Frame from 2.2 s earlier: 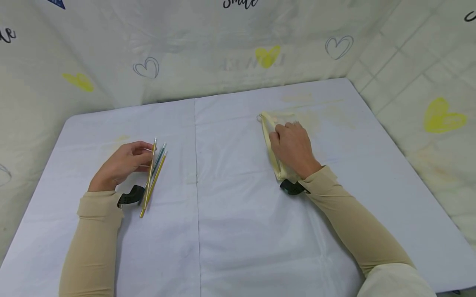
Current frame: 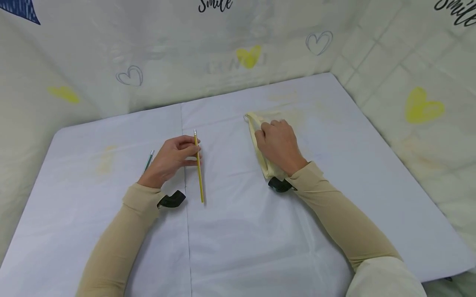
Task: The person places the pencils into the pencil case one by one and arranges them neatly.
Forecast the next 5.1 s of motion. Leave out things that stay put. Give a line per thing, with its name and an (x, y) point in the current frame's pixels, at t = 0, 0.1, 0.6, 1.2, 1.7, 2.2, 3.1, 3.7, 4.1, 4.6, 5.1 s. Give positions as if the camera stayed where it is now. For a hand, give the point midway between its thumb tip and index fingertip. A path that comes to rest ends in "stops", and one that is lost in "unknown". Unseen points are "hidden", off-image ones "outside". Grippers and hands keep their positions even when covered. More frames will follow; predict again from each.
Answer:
yellow pencil: (199, 166) (204, 164) (225, 153) (241, 142) (249, 141) (254, 143) (257, 145) hidden hidden hidden hidden
left hand: (204, 146) (208, 144) (224, 135) (236, 127) (245, 125) (253, 127) (259, 129) (256, 130) (239, 130) (212, 133) (194, 142)

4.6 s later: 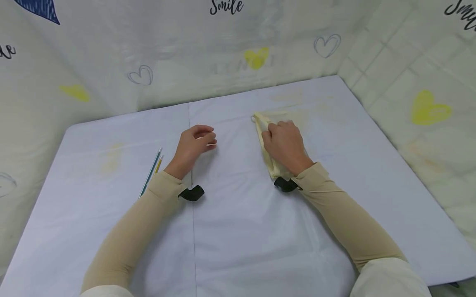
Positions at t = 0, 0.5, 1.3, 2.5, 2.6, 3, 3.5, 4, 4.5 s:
left hand: (220, 132) (202, 141) (168, 155) (155, 162) (156, 164) (160, 170) (161, 172) (160, 171) (155, 170)

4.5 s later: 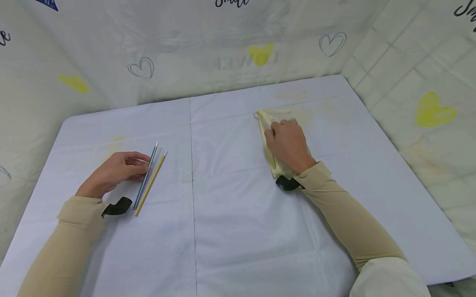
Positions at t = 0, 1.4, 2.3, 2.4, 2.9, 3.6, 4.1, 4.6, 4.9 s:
blue-green striped pencil: (146, 176) (168, 172) (202, 161) (207, 159) (237, 149) (260, 138) (270, 138) hidden hidden
left hand: (155, 166) (174, 161) (204, 151) (209, 150) (235, 140) (257, 130) (271, 134) (274, 136) (250, 132)

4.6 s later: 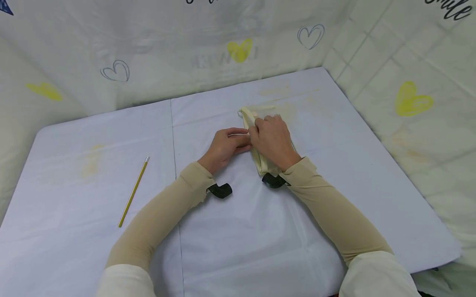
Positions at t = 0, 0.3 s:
left hand: (256, 134) (231, 131)

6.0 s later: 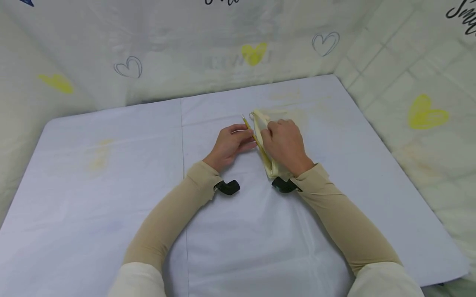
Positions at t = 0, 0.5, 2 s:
left hand: (257, 130) (266, 130) (268, 134)

